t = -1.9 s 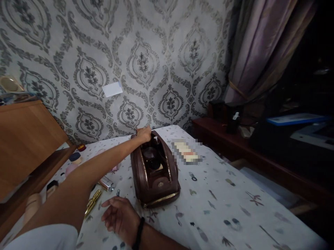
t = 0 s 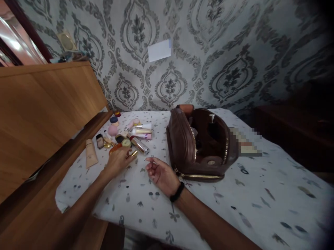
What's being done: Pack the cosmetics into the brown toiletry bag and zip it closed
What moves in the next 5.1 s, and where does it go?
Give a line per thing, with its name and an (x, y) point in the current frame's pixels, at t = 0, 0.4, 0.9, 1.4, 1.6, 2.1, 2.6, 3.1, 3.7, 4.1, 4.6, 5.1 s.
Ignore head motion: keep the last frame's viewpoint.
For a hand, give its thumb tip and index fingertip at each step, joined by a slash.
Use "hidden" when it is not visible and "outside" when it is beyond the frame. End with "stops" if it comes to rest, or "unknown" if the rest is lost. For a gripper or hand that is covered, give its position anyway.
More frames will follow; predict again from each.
shiny gold cosmetic tube: (131, 156) (132, 153) (145, 159) (144, 158) (140, 159) (140, 159) (140, 159) (140, 157) (141, 158) (143, 158) stops
left hand: (134, 155)/(131, 154) (134, 155)/(135, 154) (139, 154)/(145, 150) (138, 151)/(139, 155) (135, 149)/(134, 157) (135, 150)/(135, 156) (136, 151)/(135, 157) (137, 154)/(140, 152) (136, 152)/(139, 148) (137, 156)/(140, 150) (138, 155)/(140, 153) (138, 157)/(140, 155)
right hand: (152, 157)/(148, 160) (144, 160)/(141, 162) (150, 155)/(145, 161) (148, 159)/(145, 161) (146, 160)/(144, 161) (145, 162)/(143, 158) (144, 162)/(143, 157) (146, 160)/(144, 158) (146, 159)/(144, 160) (149, 156)/(146, 163) (149, 155)/(146, 164) (150, 154)/(141, 165)

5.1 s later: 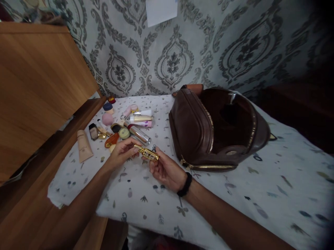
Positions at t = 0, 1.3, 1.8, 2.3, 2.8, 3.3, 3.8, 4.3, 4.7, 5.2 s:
shiny gold cosmetic tube: (147, 153) (175, 102) (226, 89) hidden hidden hidden hidden hidden hidden (188, 107)
left hand: (139, 149)/(141, 147) (172, 89)/(169, 92) (228, 86)/(220, 87) (191, 109)/(191, 109) (187, 112)/(190, 108) (182, 110)/(188, 108) (184, 112)/(189, 106) (186, 111)/(190, 107) (193, 106)/(195, 102) (211, 88)/(210, 91)
right hand: (153, 144)/(143, 158) (140, 187)/(141, 190) (162, 182)/(145, 181) (151, 185)/(143, 184) (150, 185)/(144, 185) (148, 185)/(144, 184) (147, 185)/(142, 185) (149, 185)/(142, 185) (149, 186)/(143, 186) (164, 193)/(145, 186)

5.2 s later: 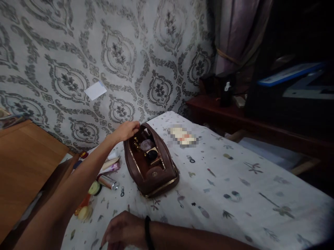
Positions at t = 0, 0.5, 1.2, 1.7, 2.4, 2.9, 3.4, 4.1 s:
left hand: (136, 129)/(139, 130) (114, 145)/(115, 143) (135, 145)/(132, 142) (134, 145)/(134, 143) (134, 146)/(133, 143) (120, 135)/(121, 137) (104, 187)/(108, 180) (78, 190)/(85, 183)
right hand: (104, 243)/(104, 245) (101, 240)/(101, 243) (105, 242)/(103, 245) (105, 241)/(103, 245) (106, 243)/(104, 245) (101, 241)/(102, 244) (96, 248)/outside (105, 205)/(101, 206)

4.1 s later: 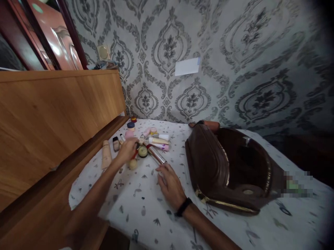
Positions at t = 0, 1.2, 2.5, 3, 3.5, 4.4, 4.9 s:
left hand: (135, 145)/(140, 143) (149, 146)/(148, 142) (144, 147)/(146, 147) (144, 148)/(144, 146) (144, 148)/(144, 146) (145, 148)/(146, 147) (144, 148)/(147, 147)
right hand: (160, 175)/(154, 171) (168, 168)/(161, 171) (166, 168)/(165, 164) (165, 172)/(166, 164) (166, 170)/(166, 170) (170, 166)/(167, 170) (168, 168)/(165, 167)

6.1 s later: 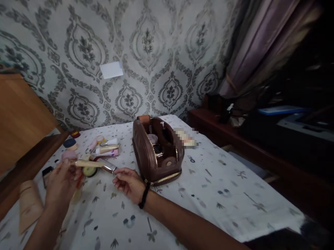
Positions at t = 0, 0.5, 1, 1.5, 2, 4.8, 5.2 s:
slim beige tube with silver cap: (88, 164) (160, 132) (166, 133) (167, 138) stops
small gold makeup tool: (59, 178) (59, 178) (59, 178) (59, 178) (59, 178) hidden (51, 170)
left hand: (75, 156)/(74, 161) (150, 118)/(147, 121) (166, 122)/(161, 124) (169, 130)/(165, 129) (153, 129)/(159, 123) unknown

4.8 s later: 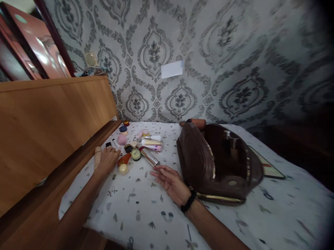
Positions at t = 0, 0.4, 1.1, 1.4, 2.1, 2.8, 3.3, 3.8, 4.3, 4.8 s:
small gold makeup tool: hidden (114, 146) (148, 162) (147, 163) (147, 155) hidden hidden hidden hidden hidden
right hand: (160, 170)/(158, 168) (159, 169)/(157, 168) (161, 167)/(160, 175) (159, 169)/(157, 176) (167, 166)/(158, 176) (162, 168)/(157, 172) unknown

